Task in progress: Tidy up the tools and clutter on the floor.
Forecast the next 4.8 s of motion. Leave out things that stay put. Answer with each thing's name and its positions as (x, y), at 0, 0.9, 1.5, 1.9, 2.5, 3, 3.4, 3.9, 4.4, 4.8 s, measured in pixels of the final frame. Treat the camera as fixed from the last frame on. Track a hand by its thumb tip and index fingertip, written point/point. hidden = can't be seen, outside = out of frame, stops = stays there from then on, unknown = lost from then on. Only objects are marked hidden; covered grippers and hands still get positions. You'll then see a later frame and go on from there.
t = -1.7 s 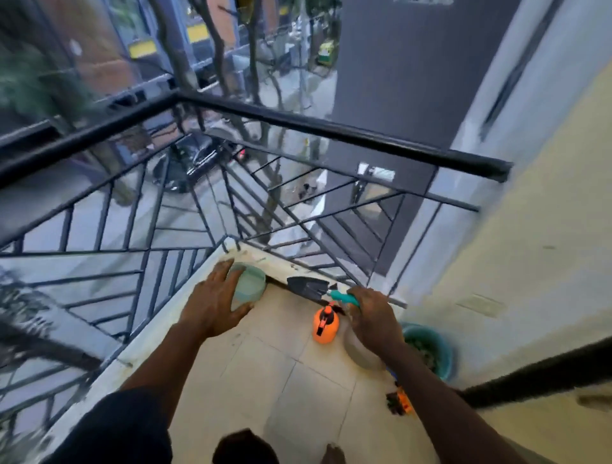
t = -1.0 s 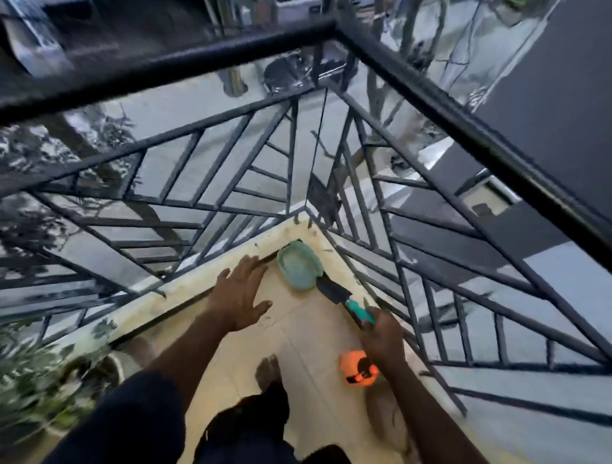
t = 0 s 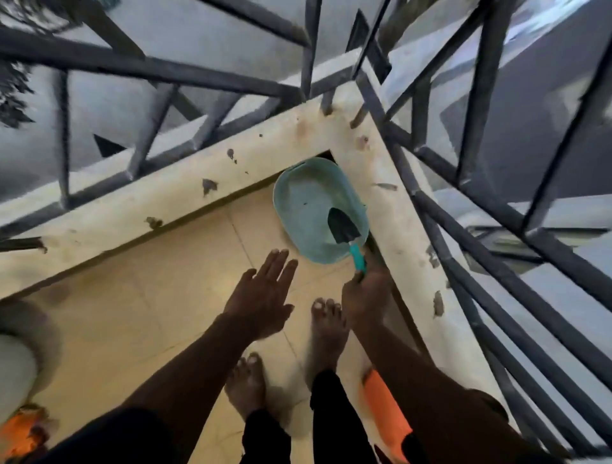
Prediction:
teal-handled garden trowel: (350, 240) (333, 222) (333, 222) (333, 222) hidden hidden hidden hidden hidden hidden
left hand: (294, 300)/(293, 252) (285, 255)/(252, 171) unknown
right hand: (359, 277)/(364, 258) (372, 256)/(395, 201) unknown

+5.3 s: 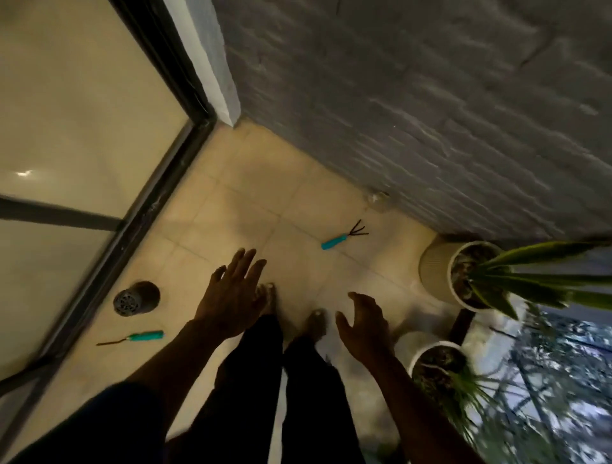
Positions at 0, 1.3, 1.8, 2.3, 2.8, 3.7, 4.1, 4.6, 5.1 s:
teal-handled three-prong hand rake: (344, 236) (267, 216) (137, 290) (102, 323) (80, 328) hidden hidden hidden hidden
left hand: (267, 292)/(260, 258) (242, 255)/(219, 241) (147, 347)/(128, 354) (131, 344)/(130, 354) (143, 328)/(138, 341) unknown
right hand: (337, 312)/(350, 293) (266, 236)/(275, 236) (153, 305)/(159, 293) (119, 330)/(123, 316) (101, 327)/(104, 319) unknown

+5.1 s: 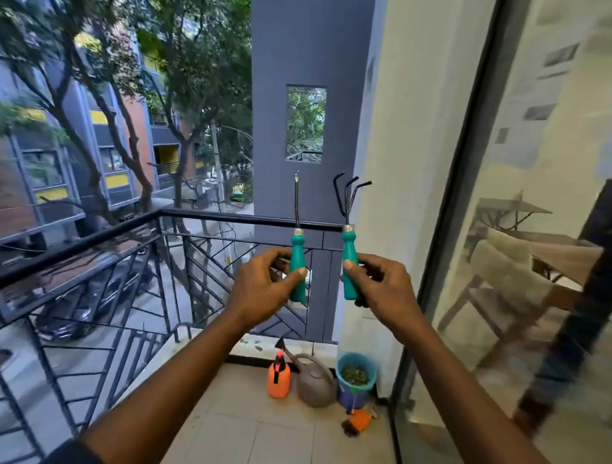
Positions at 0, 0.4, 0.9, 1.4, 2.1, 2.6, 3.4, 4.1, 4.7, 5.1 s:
teal-handled three-prong hand rake: (348, 234) (311, 209) (283, 219) (255, 233) (219, 284) (207, 309) (207, 353) (210, 322) (215, 281) hidden
teal-handled thin weeder: (298, 237) (272, 209) (262, 216) (243, 233) (211, 290) (197, 316) (200, 362) (207, 328) (215, 286) hidden
left hand: (303, 269)/(295, 253) (273, 225)/(269, 219) (263, 228)/(261, 221) (252, 238)/(247, 240) (216, 291)/(214, 295) (204, 315)/(203, 316) (210, 356)/(202, 365) (170, 318)/(154, 320) (188, 334)/(167, 341) (202, 344)/(178, 364)
right hand: (346, 261)/(346, 255) (302, 218)/(304, 217) (278, 221)/(279, 220) (258, 233)/(257, 233) (221, 284)/(228, 289) (208, 305)/(216, 309) (210, 347)/(213, 349) (175, 311)/(170, 309) (189, 318)/(169, 315) (183, 326)/(151, 333)

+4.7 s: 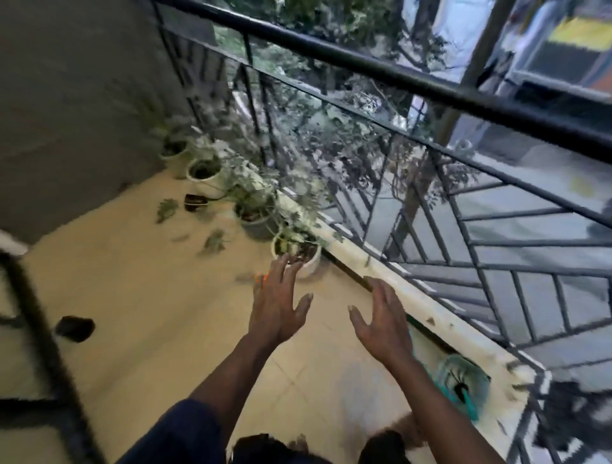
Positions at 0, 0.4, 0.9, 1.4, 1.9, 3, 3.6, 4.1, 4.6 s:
small black plastic pot: (75, 329) (75, 329) (75, 329) (75, 329) (75, 329) (75, 329) (75, 326) outside outside
left hand: (310, 296)/(301, 264) (172, 267)/(158, 231) (29, 206)/(5, 182) outside outside outside (76, 329)/(69, 317) outside outside
right hand: (351, 306)/(368, 277) (222, 249)/(234, 211) (119, 179)/(115, 139) (65, 209)/(55, 181) outside (1, 281)/(20, 271) (82, 305)/(84, 293) outside/(11, 216) outside

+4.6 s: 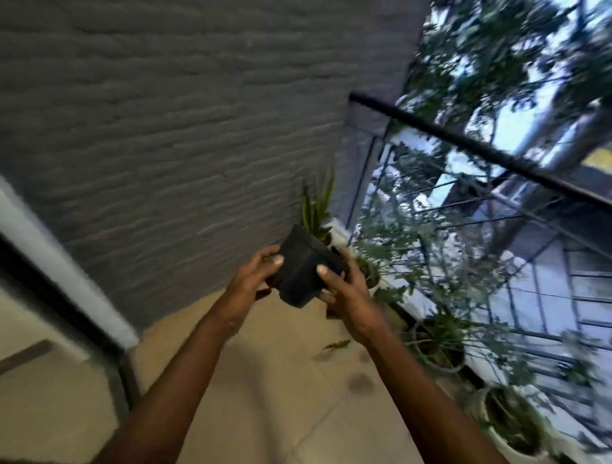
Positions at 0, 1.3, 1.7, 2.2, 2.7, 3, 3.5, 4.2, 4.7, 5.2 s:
small black plastic pot: (304, 267) outside outside outside outside outside outside outside outside outside
left hand: (280, 258)/(285, 248) outside outside outside outside outside outside outside outside outside
right hand: (315, 273)/(329, 250) outside outside outside outside outside outside outside outside outside

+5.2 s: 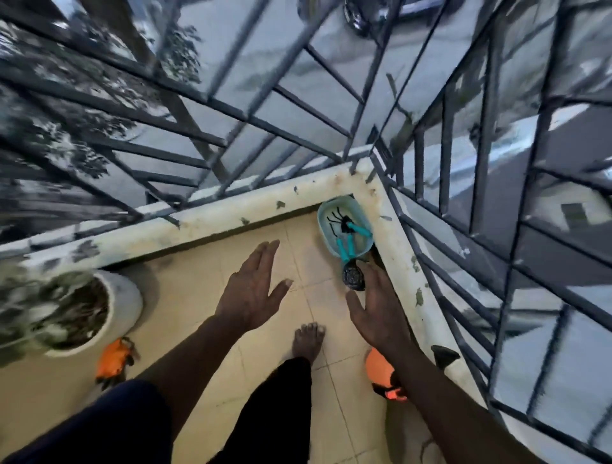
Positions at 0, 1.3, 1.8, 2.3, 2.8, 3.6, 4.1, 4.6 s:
orange and black gardening glove: (114, 362) (114, 362) (114, 362) (114, 362) (116, 358) outside outside outside
left hand: (289, 277)/(274, 240) outside outside outside outside outside unknown
right hand: (349, 289)/(359, 264) outside outside outside/(57, 461) (89, 408)/(96, 391) outside unknown

